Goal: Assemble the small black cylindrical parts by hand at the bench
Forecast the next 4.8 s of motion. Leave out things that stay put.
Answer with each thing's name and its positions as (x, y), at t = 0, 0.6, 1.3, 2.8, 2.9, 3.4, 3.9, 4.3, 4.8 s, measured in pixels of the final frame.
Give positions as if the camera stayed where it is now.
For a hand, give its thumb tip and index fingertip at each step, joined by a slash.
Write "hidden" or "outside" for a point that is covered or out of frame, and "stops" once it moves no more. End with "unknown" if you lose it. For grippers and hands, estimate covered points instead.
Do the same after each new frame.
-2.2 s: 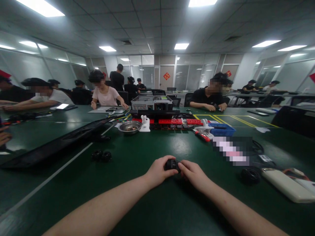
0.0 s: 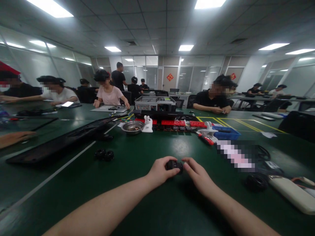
left hand: (172, 169)/(171, 160) (170, 162)/(171, 161) (173, 173)/(171, 158) (172, 170)/(171, 159) (172, 171)/(172, 159) (172, 166)/(171, 161) (174, 178)/(172, 159) (170, 161)/(171, 162) (173, 175)/(172, 159)
right hand: (177, 163)/(175, 162) (175, 170)/(172, 160) (176, 163)/(175, 175) (178, 160)/(175, 166) (178, 159)/(177, 173) (174, 172)/(172, 162) (175, 163)/(176, 173) (174, 173)/(171, 159) (175, 162)/(176, 175)

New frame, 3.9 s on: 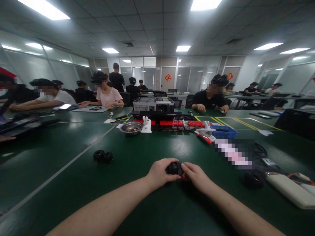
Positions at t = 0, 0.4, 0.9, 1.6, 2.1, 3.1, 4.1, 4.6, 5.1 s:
left hand: (173, 177)/(171, 159) (169, 161)/(170, 162) (172, 174)/(171, 159) (173, 174)/(171, 159) (169, 162)/(169, 162) (170, 166)/(169, 160) (173, 174)/(171, 160) (169, 163)/(169, 162) (172, 172)/(171, 160)
right hand: (174, 163)/(174, 173) (173, 172)/(170, 159) (174, 162)/(175, 174) (175, 160)/(176, 174) (172, 174)/(169, 160) (172, 172)/(171, 162) (175, 161)/(175, 171) (172, 174)/(171, 163) (172, 165)/(174, 172)

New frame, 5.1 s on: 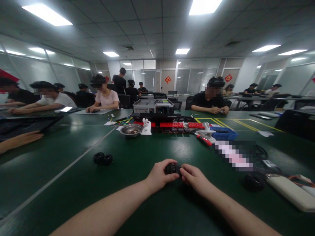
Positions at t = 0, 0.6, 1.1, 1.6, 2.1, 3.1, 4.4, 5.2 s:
left hand: (172, 174)/(170, 162) (171, 175)/(168, 159) (168, 163)/(168, 163) (171, 176)/(168, 158) (169, 164)/(168, 162) (171, 170)/(169, 161) (172, 178)/(170, 161) (171, 175)/(169, 159)
right hand: (172, 167)/(174, 174) (174, 163)/(175, 174) (172, 172)/(170, 163) (173, 165)/(173, 173) (172, 175)/(170, 161) (173, 171)/(172, 166) (174, 163)/(173, 174) (175, 163)/(174, 175)

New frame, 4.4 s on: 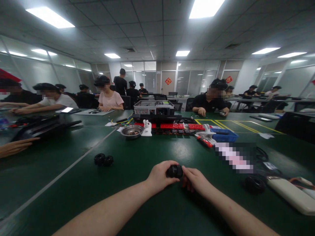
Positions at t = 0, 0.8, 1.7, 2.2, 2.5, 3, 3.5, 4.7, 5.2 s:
left hand: (172, 180)/(171, 163) (171, 177)/(170, 161) (173, 179)/(172, 163) (171, 171)/(169, 165) (171, 177)/(170, 161) (170, 169)/(168, 164) (175, 185)/(174, 165) (172, 174)/(170, 161) (171, 174)/(169, 163)
right hand: (174, 164)/(174, 176) (175, 164)/(174, 177) (174, 165)/(175, 177) (172, 176)/(171, 163) (177, 163)/(174, 172) (173, 176)/(171, 163) (176, 164)/(176, 177) (172, 171)/(172, 173) (174, 167)/(172, 170)

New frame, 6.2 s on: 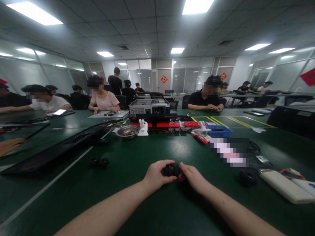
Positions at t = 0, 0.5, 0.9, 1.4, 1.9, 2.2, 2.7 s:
small black cylindrical part: (171, 170) (171, 168) (170, 169) (172, 173) (182, 182) (267, 214) hidden
left hand: (168, 177)/(167, 161) (166, 167)/(166, 165) (168, 175)/(166, 161) (170, 183)/(167, 162) (168, 193)/(166, 163) unknown
right hand: (173, 161)/(172, 176) (170, 174)/(167, 163) (172, 163)/(169, 165) (169, 174)/(164, 163) (173, 187)/(166, 172) (250, 214)/(239, 194) unknown

